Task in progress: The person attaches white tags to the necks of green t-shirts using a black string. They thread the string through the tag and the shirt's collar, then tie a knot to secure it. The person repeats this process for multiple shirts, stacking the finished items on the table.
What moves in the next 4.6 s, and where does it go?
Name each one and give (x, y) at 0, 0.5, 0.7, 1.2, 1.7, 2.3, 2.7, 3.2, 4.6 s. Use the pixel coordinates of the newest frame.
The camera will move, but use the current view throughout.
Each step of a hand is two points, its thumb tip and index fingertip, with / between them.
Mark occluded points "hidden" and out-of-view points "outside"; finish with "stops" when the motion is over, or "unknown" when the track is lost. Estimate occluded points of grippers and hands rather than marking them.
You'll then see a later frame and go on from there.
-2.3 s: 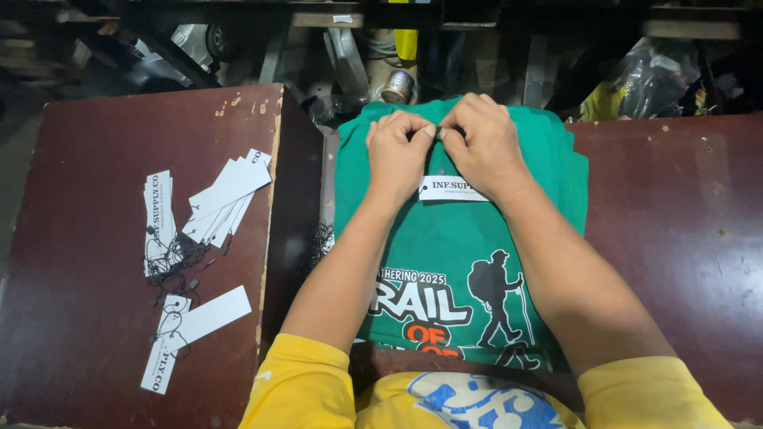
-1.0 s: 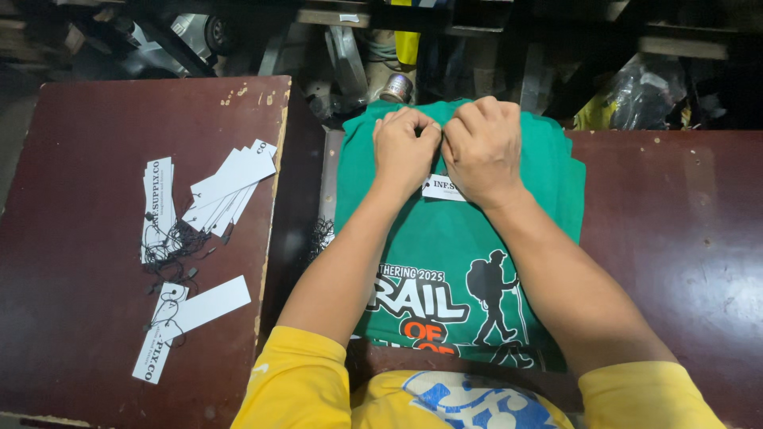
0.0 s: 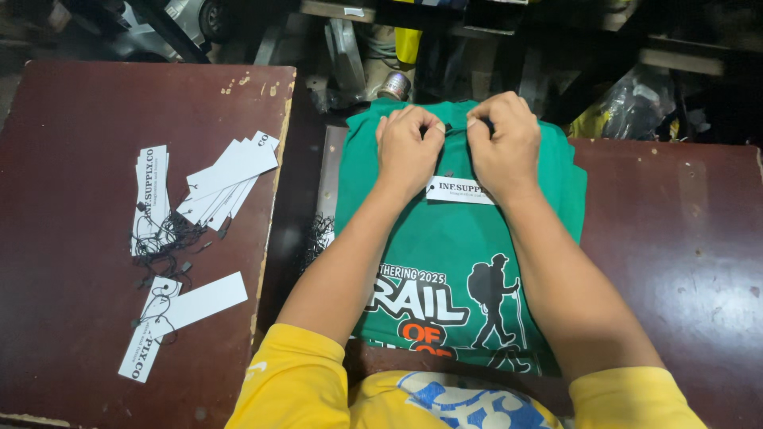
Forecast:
left hand: (439, 128)/(436, 134) (435, 127)/(435, 125) (434, 124)/(434, 126) (441, 121)/(439, 125) (437, 123)/(437, 124) (436, 125)/(432, 129) (442, 120)/(438, 126) (439, 123)/(438, 127) (424, 118)/(431, 115)
right hand: (473, 118)/(473, 120) (457, 127)/(460, 131) (456, 127)/(459, 132) (456, 125)/(460, 131) (454, 127)/(461, 133) stops

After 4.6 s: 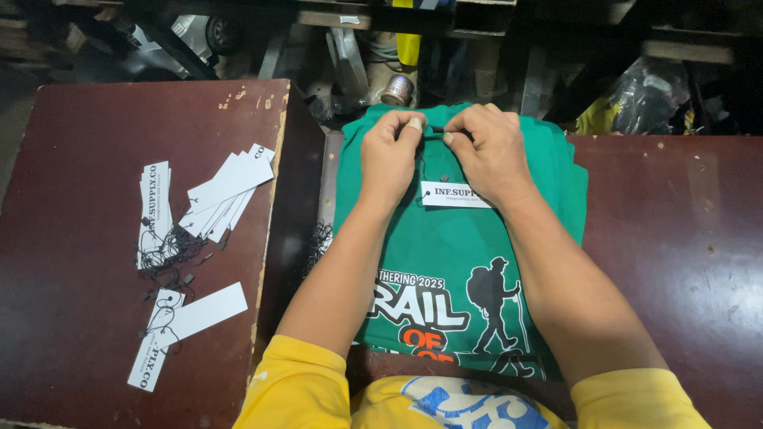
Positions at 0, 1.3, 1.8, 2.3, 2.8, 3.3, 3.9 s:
left hand: (416, 123)/(424, 120) (430, 124)/(431, 128) (434, 129)/(431, 133) (431, 132)/(428, 139) (432, 132)/(427, 140) (438, 127)/(435, 136) (430, 126)/(427, 137)

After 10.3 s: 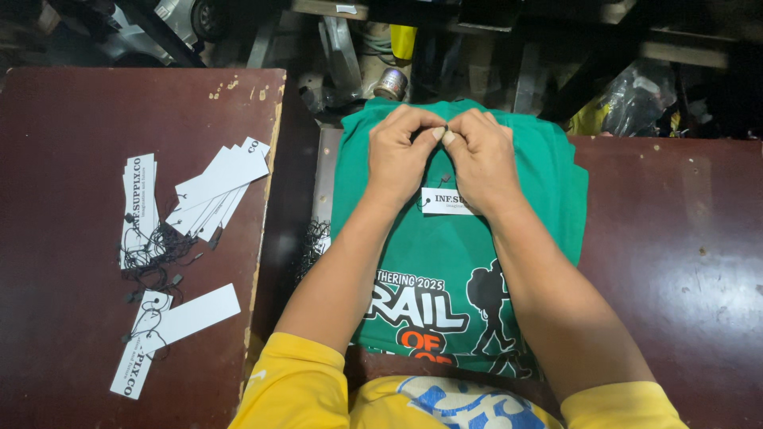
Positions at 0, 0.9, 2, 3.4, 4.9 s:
left hand: (442, 129)/(443, 125) (433, 127)/(435, 121) (428, 125)/(430, 125) (436, 131)/(438, 125) (425, 123)/(428, 122)

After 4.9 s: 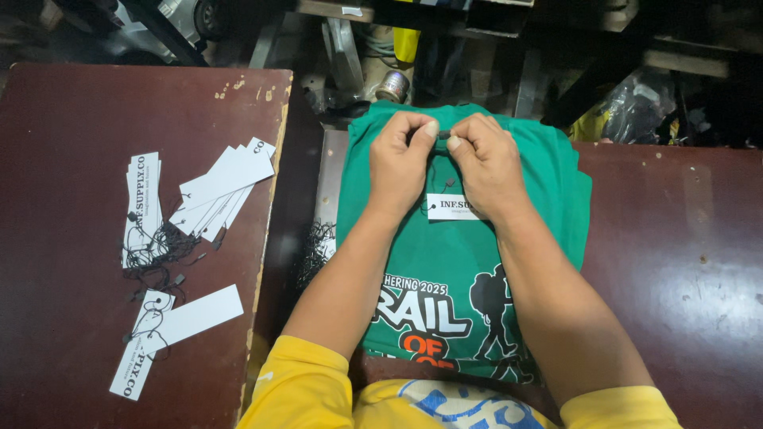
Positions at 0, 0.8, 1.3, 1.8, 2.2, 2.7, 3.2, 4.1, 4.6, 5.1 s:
white tag with black string: (458, 207) (458, 206) (458, 206) (458, 207) (455, 205) (451, 205) (456, 204) (449, 205) (462, 206) (470, 184)
left hand: (431, 126)/(433, 125) (439, 130)/(440, 133) (438, 132)/(438, 138) (435, 133)/(434, 140) (437, 132)/(434, 138) (435, 131)/(429, 141) (440, 131)/(436, 138) (436, 129)/(428, 143) (427, 123)/(432, 118) (442, 136)/(439, 130)
right hand: (450, 136)/(452, 144) (449, 136)/(451, 145) (443, 139)/(445, 144) (459, 137)/(456, 128) (450, 137)/(451, 138) (446, 139)/(451, 148) (453, 139)/(455, 142) (449, 138)/(454, 149) (487, 124)/(478, 121) (556, 116)/(547, 115)

